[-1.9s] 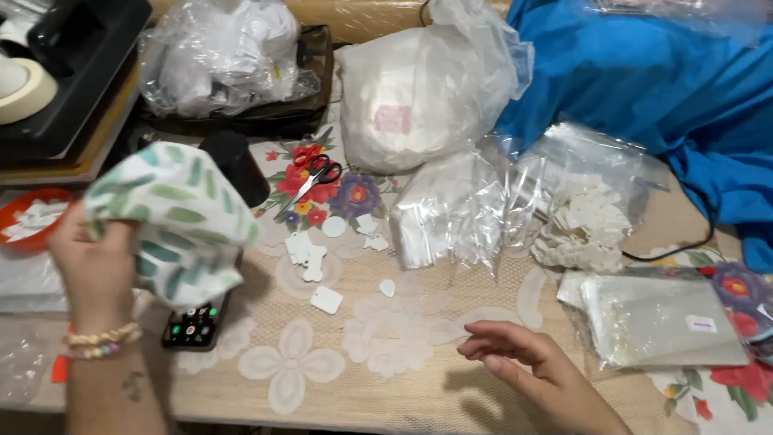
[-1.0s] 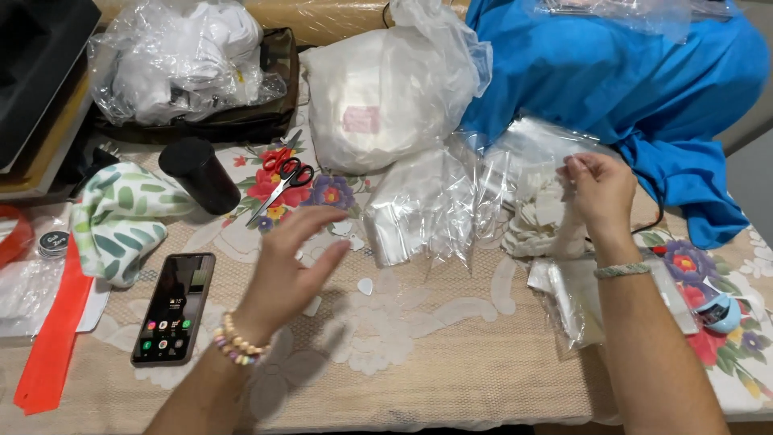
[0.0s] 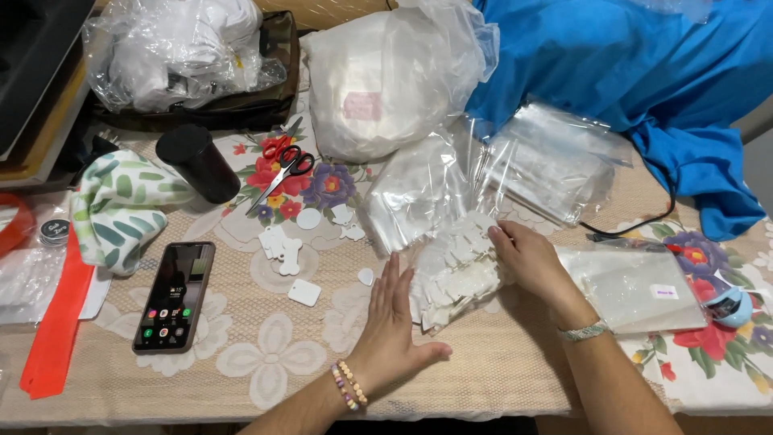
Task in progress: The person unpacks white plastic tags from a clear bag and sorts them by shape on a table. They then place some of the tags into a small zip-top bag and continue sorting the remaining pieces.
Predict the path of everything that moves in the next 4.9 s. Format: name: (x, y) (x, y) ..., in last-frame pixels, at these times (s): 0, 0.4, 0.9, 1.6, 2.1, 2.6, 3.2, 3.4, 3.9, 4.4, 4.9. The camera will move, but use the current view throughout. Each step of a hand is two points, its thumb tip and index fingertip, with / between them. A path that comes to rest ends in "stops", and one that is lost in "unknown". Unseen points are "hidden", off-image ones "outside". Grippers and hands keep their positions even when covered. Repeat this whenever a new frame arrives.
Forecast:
crinkled clear tag packaging bag: (457, 273) (444, 287) (448, 289) (448, 289) (448, 289) (448, 289) (448, 289) (448, 289) (433, 279) (389, 268) (378, 242)
pile of white plastic tags: (457, 278) (444, 292) (448, 292) (448, 292) (448, 292) (448, 292) (448, 292) (448, 292) (430, 286) (383, 286) (366, 288)
stack of clear plastic bags: (417, 193) (417, 193) (424, 193) (433, 195) (439, 191) (455, 177) (457, 161) (442, 159) stops
glossy clear plastic bag: hidden hidden (469, 158) (473, 159) (548, 134) (561, 150) stops
left hand: (458, 354)/(410, 269) (395, 266)/(395, 262) (394, 197)/(363, 177) (405, 176)/(386, 180) (414, 218)/(396, 181) (432, 198)/(414, 169) (436, 173)/(413, 155) (429, 258)/(412, 215) (419, 345)/(376, 271) (414, 337)/(353, 265) (300, 189)/(369, 190)
right hand: (484, 230)/(493, 227) (477, 259)/(492, 258) (448, 190)/(477, 184) (455, 176)/(467, 180) (536, 145)/(543, 145) (493, 196)/(492, 167) (473, 205)/(470, 186) (498, 241)/(508, 227) (462, 239)/(464, 247) (369, 212)/(391, 223) (340, 190)/(350, 189)

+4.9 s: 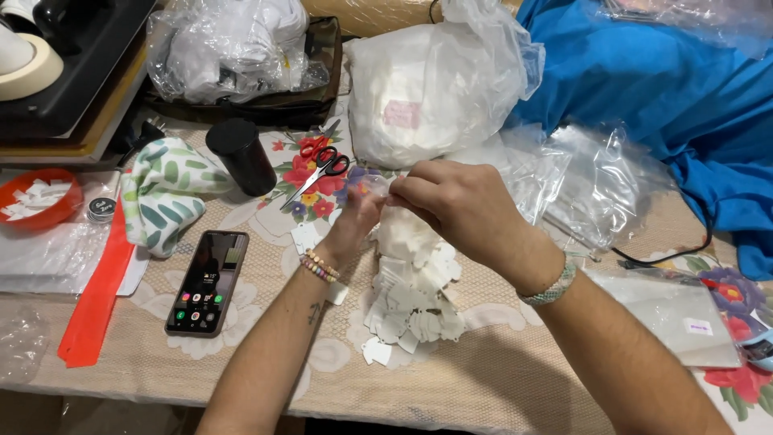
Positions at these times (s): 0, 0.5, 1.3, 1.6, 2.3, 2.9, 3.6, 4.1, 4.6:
crinkled clear tag packaging bag: (411, 248) (469, 196) (467, 220) (471, 214) (452, 212) (392, 204) (126, 110) (149, 141) (149, 141)
pile of white plastic tags: (412, 290) (415, 273) stops
left hand: (345, 189)/(407, 196) (356, 172)/(409, 190) (413, 240)/(410, 208) (390, 243)/(418, 198) (380, 187)/(402, 189) (307, 204)/(319, 208) (96, 194)/(94, 165) (150, 216)/(124, 188) (246, 211)/(236, 276)
right hand: (391, 193)/(399, 193) (507, 139)/(509, 136) (525, 203)/(528, 198) (544, 195)/(545, 195) (511, 179)/(511, 188) (463, 233)/(462, 218) (525, 227)/(521, 225) (658, 238)/(661, 238) (714, 280)/(732, 258)

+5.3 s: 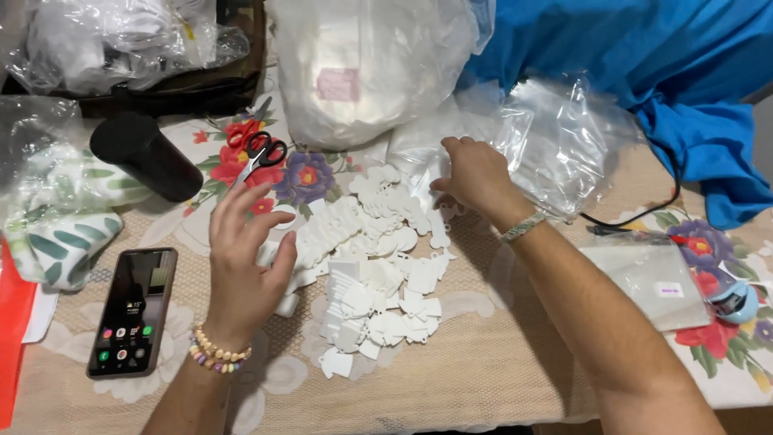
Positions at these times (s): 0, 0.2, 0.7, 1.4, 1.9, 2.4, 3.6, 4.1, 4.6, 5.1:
small clear zip-top bag: (423, 181) (426, 181) (433, 180) (405, 274) (397, 277) (415, 245) (454, 210) (457, 205) hidden hidden
long clear plastic bag: hidden hidden hidden hidden hidden hidden (438, 144) (424, 137) (412, 137) (409, 114)
left hand: (290, 232)/(292, 218) (288, 231)/(289, 218) (274, 231)/(277, 218) (369, 243)/(411, 252) (403, 271)/(417, 257) (401, 229)/(402, 226) (411, 139)/(423, 135) (394, 133)/(397, 121) (394, 124)/(398, 113) (398, 114)/(404, 105)
right hand: (435, 185)/(444, 145) (440, 177)/(450, 159) (434, 179)/(441, 157) (419, 261)/(414, 228) (412, 253)/(408, 221) (429, 248)/(428, 239) (472, 216)/(472, 210) (476, 209)/(482, 191) (463, 133)/(489, 106) (397, 176)/(398, 152)

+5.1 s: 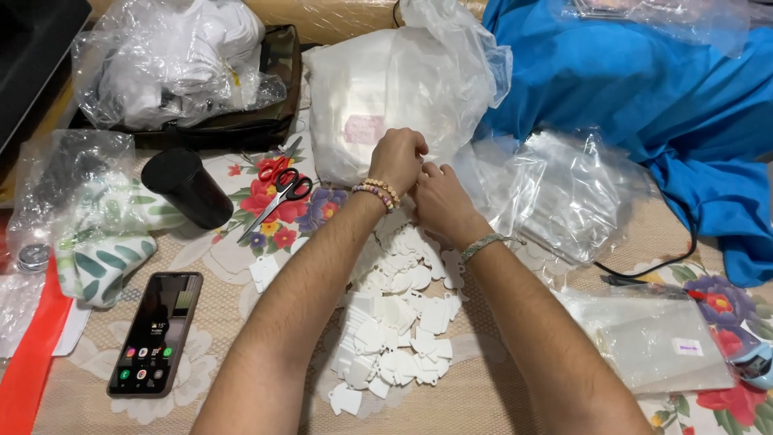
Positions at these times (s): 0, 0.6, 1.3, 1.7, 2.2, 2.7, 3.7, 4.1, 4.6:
long clear plastic bag: (429, 163) (396, 147) (288, 223) (499, 330) (555, 340) (506, 335) stops
small stack of white shirt-shaped tags: hidden hidden hidden hidden hidden (334, 397) (351, 300) (372, 310) (292, 285)
left hand: (418, 161)/(424, 153) (378, 102)/(390, 98) (235, 111)/(231, 89) (307, 291)/(309, 261) (346, 429)/(345, 378) (337, 403)/(318, 387) (370, 319)/(370, 293) (356, 281)/(396, 290) (269, 256)/(300, 266)
right hand: (414, 218)/(417, 195) (416, 201)/(421, 169) (327, 222)/(318, 217) (503, 233)/(496, 242) (545, 310)/(584, 324) (479, 352)/(478, 321) (372, 397)/(374, 389) (377, 304)/(386, 299) (353, 401)/(361, 382)

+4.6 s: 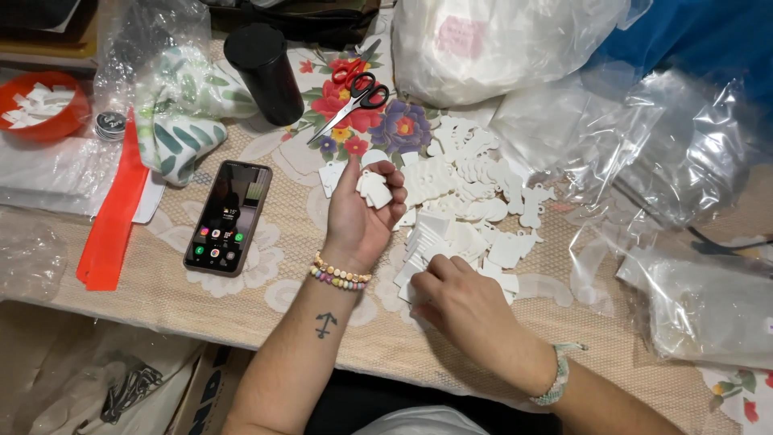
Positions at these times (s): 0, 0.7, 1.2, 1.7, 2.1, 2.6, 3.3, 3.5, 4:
small stack of white shirt-shaped tags: (373, 188) (454, 268) (457, 267) (448, 238) (450, 249) (426, 236) (410, 219) (422, 225) (429, 207)
left hand: (353, 154)/(385, 169) (467, 217)/(487, 280) (453, 214)/(489, 254) (437, 196)/(472, 224) (449, 208)/(479, 233) (423, 194)/(440, 207) (376, 174)/(421, 205) (397, 175)/(443, 207) (416, 162)/(447, 188)
right hand: (416, 310)/(427, 294) (475, 277)/(459, 249) (457, 268)/(471, 253) (462, 253)/(478, 232) (450, 273)/(455, 230) (341, 179)/(338, 168) (353, 138)/(351, 125) (430, 193)/(424, 172) (451, 235)/(451, 165)

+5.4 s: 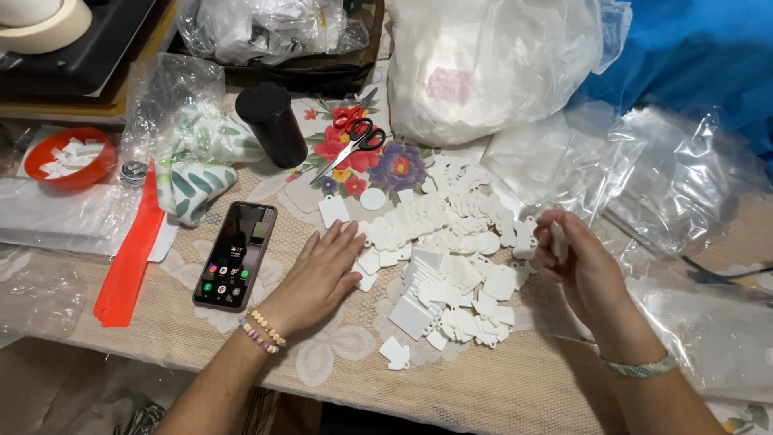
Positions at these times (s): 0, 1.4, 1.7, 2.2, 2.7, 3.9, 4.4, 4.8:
small stack of white shirt-shaped tags: (558, 242) (535, 252) (535, 253) (553, 250) (498, 253) (576, 245) stops
left hand: (364, 276)/(365, 239) (396, 241)/(405, 198) (398, 228)/(403, 191) (377, 249)/(364, 229) (435, 244)/(430, 233) (416, 227)/(435, 212) (415, 227)/(426, 211) (412, 214)/(429, 196)
right hand: (567, 217)/(541, 221) (536, 240)/(526, 246) (537, 241)/(525, 246) (534, 243)/(527, 246) (465, 253)/(472, 247) (551, 235)/(558, 233) stops

